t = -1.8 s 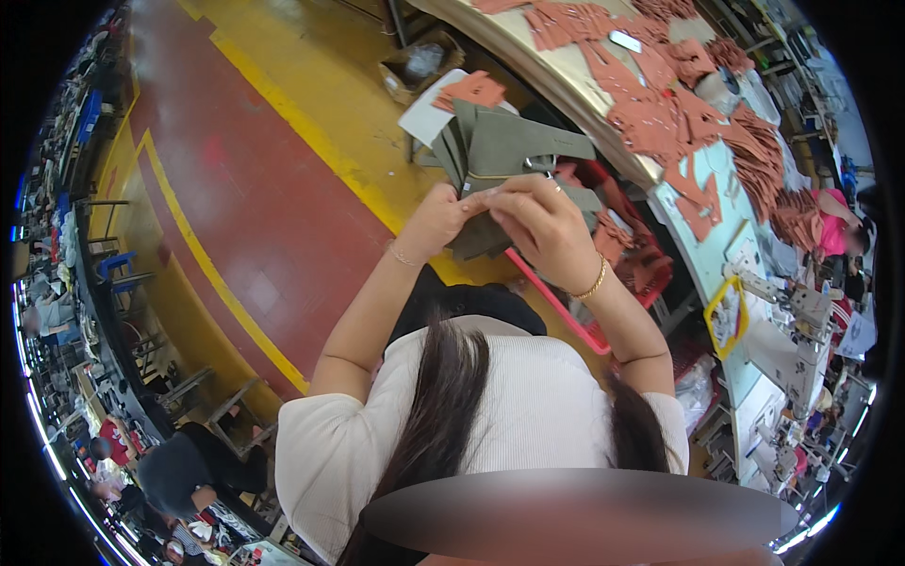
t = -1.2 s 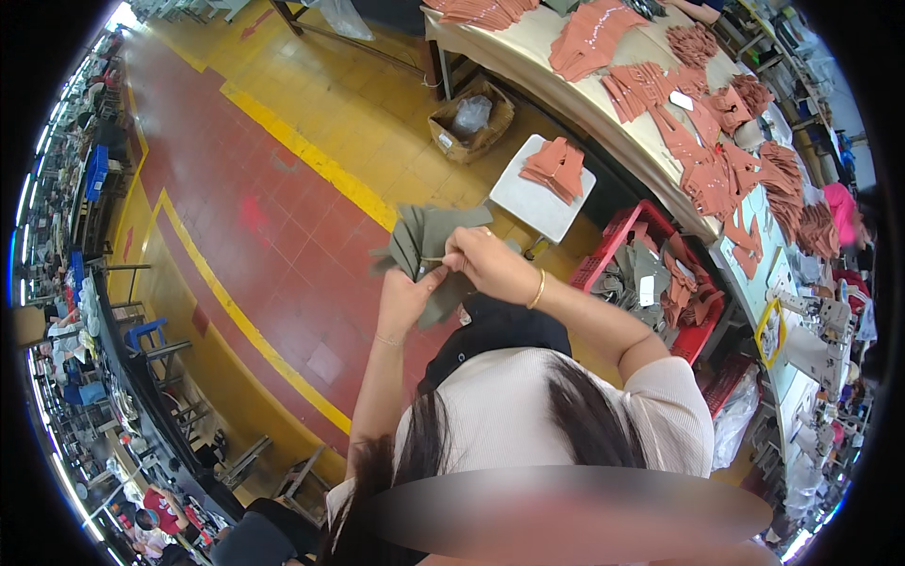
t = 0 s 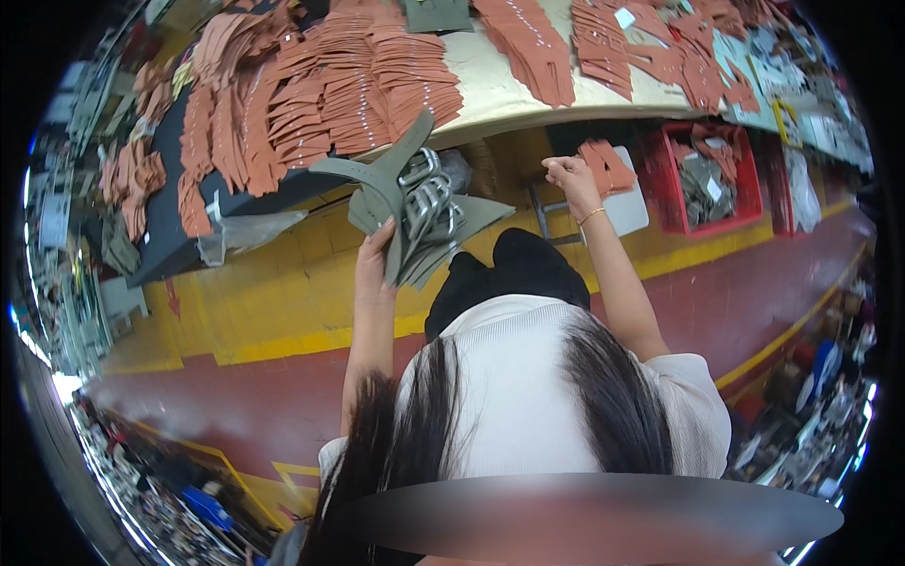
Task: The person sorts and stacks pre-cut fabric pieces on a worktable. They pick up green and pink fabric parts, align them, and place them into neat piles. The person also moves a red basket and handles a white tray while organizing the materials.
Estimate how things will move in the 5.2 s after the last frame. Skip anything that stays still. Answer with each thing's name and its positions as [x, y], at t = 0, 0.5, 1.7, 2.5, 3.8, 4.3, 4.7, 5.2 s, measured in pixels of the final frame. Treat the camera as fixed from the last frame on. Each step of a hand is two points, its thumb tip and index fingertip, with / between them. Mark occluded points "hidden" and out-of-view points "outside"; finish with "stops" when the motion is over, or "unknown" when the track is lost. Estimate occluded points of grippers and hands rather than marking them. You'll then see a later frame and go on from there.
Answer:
green fabric pieces with metal buckles: [421, 209] [433, 74] [478, 18] [487, 19] outside outside stops
left hand: [393, 223]/[403, 209] [431, 152]/[431, 142] [473, 105]/[471, 112] [466, 74]/[464, 85] [463, 57]/[458, 55] [474, 68]/[474, 63] [452, 78]/[463, 96] [449, 37]/[470, 39]
right hand: [548, 161]/[544, 163] [541, 124]/[549, 129] [503, 70]/[509, 62] [523, 91]/[525, 89] [552, 16]/[565, 14] [499, 63]/[510, 64] [501, 62]/[498, 59] [544, 44]/[557, 46]

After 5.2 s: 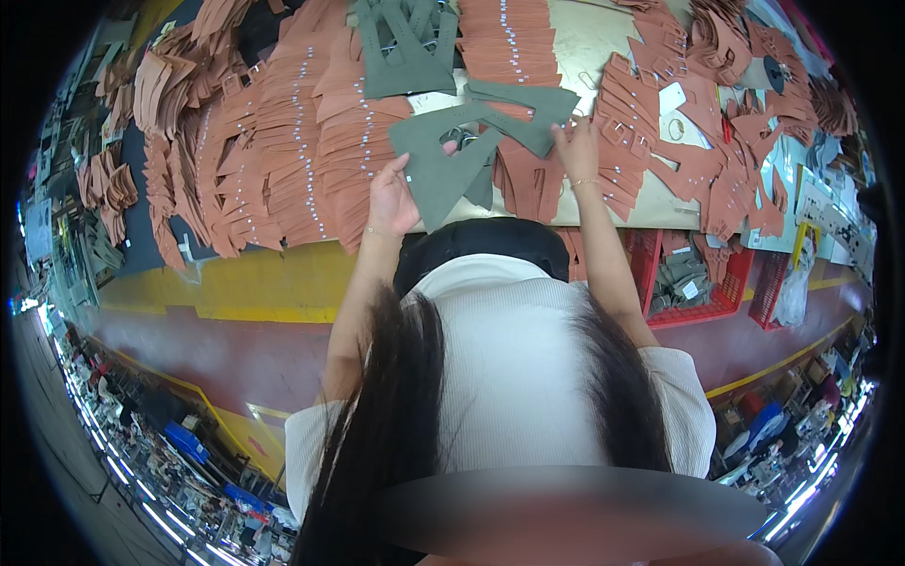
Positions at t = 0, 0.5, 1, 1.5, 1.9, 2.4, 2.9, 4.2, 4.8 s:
green fabric pieces with metal buckles: [478, 177] [478, 177] [478, 177] [478, 177] [478, 177] [478, 177] [478, 177] [478, 177] [454, 158]
stack of green forked fabric pieces: [534, 113] [537, 112] [606, 70] [598, 52] [533, 63] stops
stack of green forked fabric pieces: hidden hidden [534, 118] [534, 118] [533, 120] [539, 121] [536, 131] [498, 101] hidden
stack of green forked fabric pieces: [436, 167] [429, 166] [412, 171] [414, 169] [431, 168] [430, 169] hidden [481, 112] hidden
left hand: [404, 149]/[438, 137] [389, 146]/[429, 132] [377, 148]/[414, 137] [374, 145]/[418, 135] [381, 135]/[433, 133] [383, 128]/[434, 129] unknown
right hand: [547, 125]/[564, 125] [551, 119]/[575, 108] [628, 79]/[629, 72] [624, 53]/[620, 46] [562, 104]/[575, 111] [562, 114]/[569, 116] [565, 141]/[572, 137] [492, 111]/[504, 92] [551, 62]/[568, 67]

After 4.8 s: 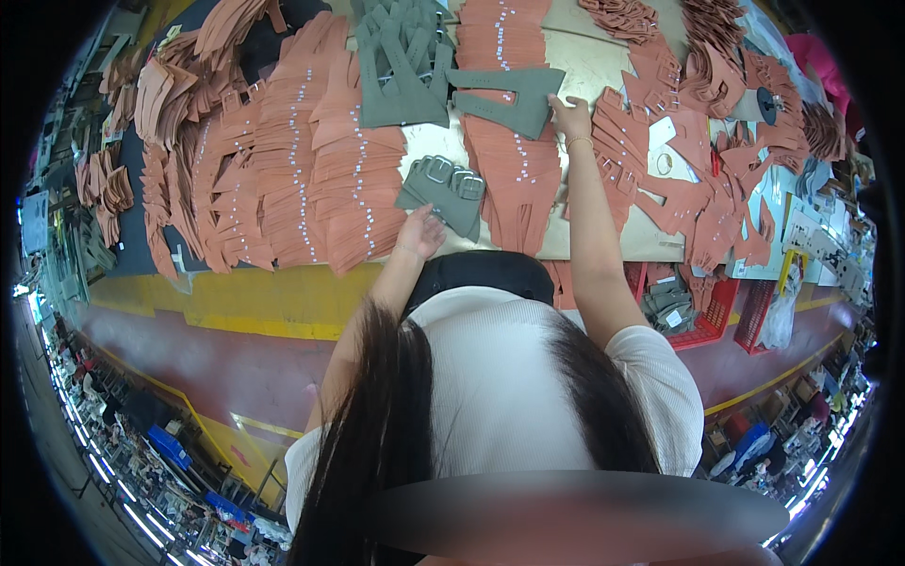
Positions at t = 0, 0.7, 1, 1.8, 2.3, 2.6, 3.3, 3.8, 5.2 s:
green fabric pieces with metal buckles: [443, 194] [443, 184] [432, 171] [292, 239] [359, 220] [377, 222] [429, 346] [448, 459] [549, 509]
stack of green forked fabric pieces: [520, 99] [513, 99] [533, 101] [345, 184] hidden hidden hidden hidden hidden
left hand: [430, 203]/[429, 210] [448, 180]/[442, 170] [438, 172]/[433, 161] [335, 234]/[345, 221] [304, 229]/[320, 203] [336, 207]/[359, 178] [361, 274]/[385, 243] [392, 367]/[399, 329] [537, 471]/[546, 463]
right hand: [544, 95]/[561, 100] [528, 121]/[535, 110] [559, 104]/[543, 96] [359, 219]/[350, 249] [563, 125]/[560, 123] [585, 112]/[590, 111] [439, 256]/[429, 240] [464, 357]/[443, 354] [566, 466]/[565, 451]

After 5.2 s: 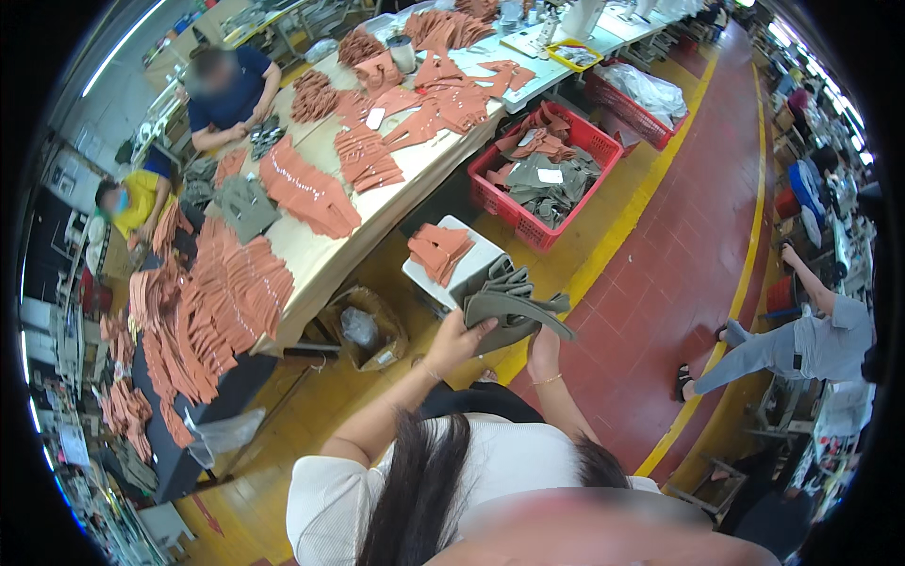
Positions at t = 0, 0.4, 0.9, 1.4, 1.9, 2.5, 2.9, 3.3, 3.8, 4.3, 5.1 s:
green fabric pieces with metal buckles: [502, 304] [464, 338] [466, 360] [448, 324] [449, 299] [422, 268] [393, 278] [367, 261] [381, 297] [368, 263] [433, 218]
thin yellow rubber band: hidden hidden hidden hidden hidden hidden [392, 241] [361, 245] [384, 275] [398, 247] [428, 144]
left hand: [495, 322]/[495, 307] [450, 344]/[448, 328] [448, 360]/[466, 323] [434, 329]/[436, 311] [427, 309]/[435, 290] [378, 267]/[395, 234] [370, 279]/[396, 246] [360, 264]/[386, 235] [367, 271]/[392, 247] [373, 257]/[399, 237] [419, 225]/[437, 213]
right hand: [548, 306]/[531, 299] [547, 333]/[536, 326] [463, 348]/[466, 330] [456, 343]/[439, 287] [473, 323]/[470, 266] [458, 262]/[451, 264] [436, 258]/[449, 261] [423, 282]/[434, 294] [485, 266]/[469, 296] [493, 264]/[477, 252] [458, 203]/[460, 167]

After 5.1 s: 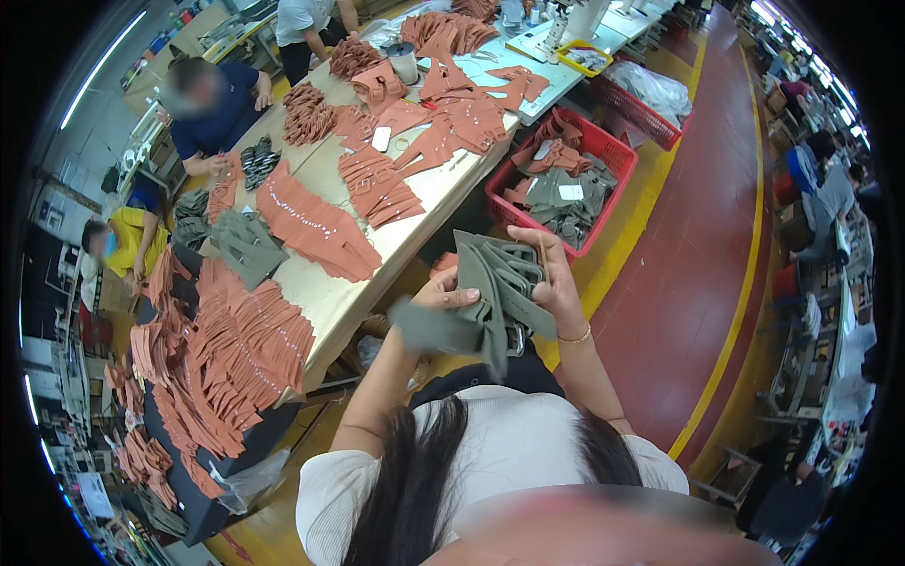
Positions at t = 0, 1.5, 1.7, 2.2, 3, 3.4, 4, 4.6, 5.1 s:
green fabric pieces with metal buckles: [495, 290] [531, 196] [522, 219] [511, 288] [517, 287] [524, 282] [507, 275] [529, 290] [546, 286]
thin yellow rubber band: [543, 260] [555, 170] [512, 212] [503, 280] [507, 282] hidden hidden hidden hidden
left hand: [476, 295]/[488, 272] [529, 192]/[514, 189] [525, 221]/[503, 217] [502, 254]/[498, 265] [484, 259]/[488, 264] [521, 270]/[509, 259] [501, 250]/[495, 249] [521, 284]/[513, 267] [541, 284]/[532, 274]
right hand: [541, 292]/[522, 229] [552, 220]/[537, 148] [554, 206]/[539, 126] [489, 235]/[482, 208] [520, 259]/[501, 242] [524, 255]/[504, 234] [525, 267]/[516, 227] [528, 272]/[516, 226] [549, 282]/[554, 276]

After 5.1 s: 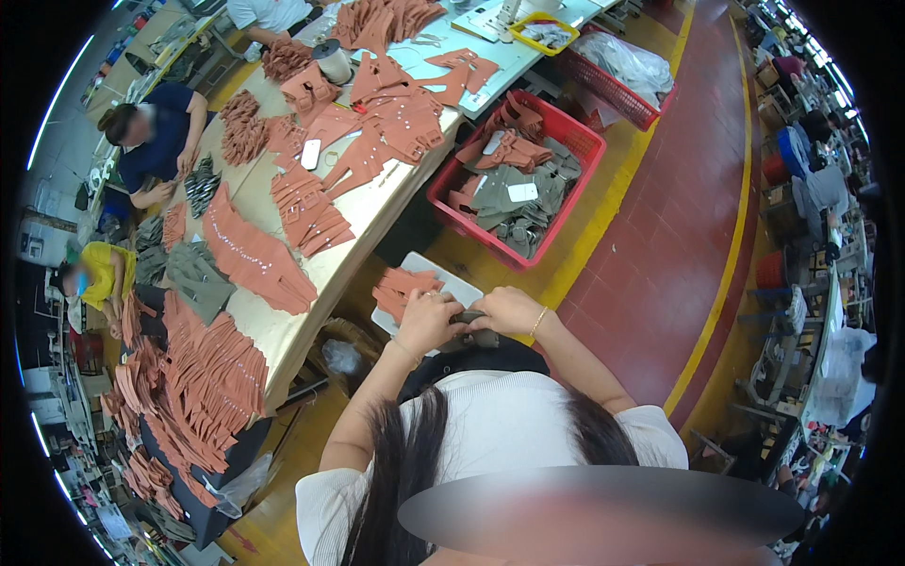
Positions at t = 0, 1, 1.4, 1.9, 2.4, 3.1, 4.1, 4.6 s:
green fabric pieces with metal buckles: [471, 330] [423, 369] [407, 382] hidden hidden hidden hidden hidden
stack of salmon-pink fabric pieces: [403, 290] [403, 290] [403, 290] [398, 293] [394, 291] [358, 270] [242, 369] [257, 344]
left hand: [465, 328]/[457, 315] [452, 358]/[442, 341] [450, 385]/[438, 369] [395, 471]/[380, 456] [399, 465]/[384, 452] [384, 372]/[376, 359] [255, 366]/[276, 347] [287, 375]/[294, 366]
right hand: [473, 327]/[481, 316] [531, 260]/[531, 260] [489, 304]/[488, 307] [416, 302]/[444, 317] [408, 296]/[435, 309] [391, 296]/[400, 266] [289, 378]/[297, 349] [333, 320]/[338, 307]

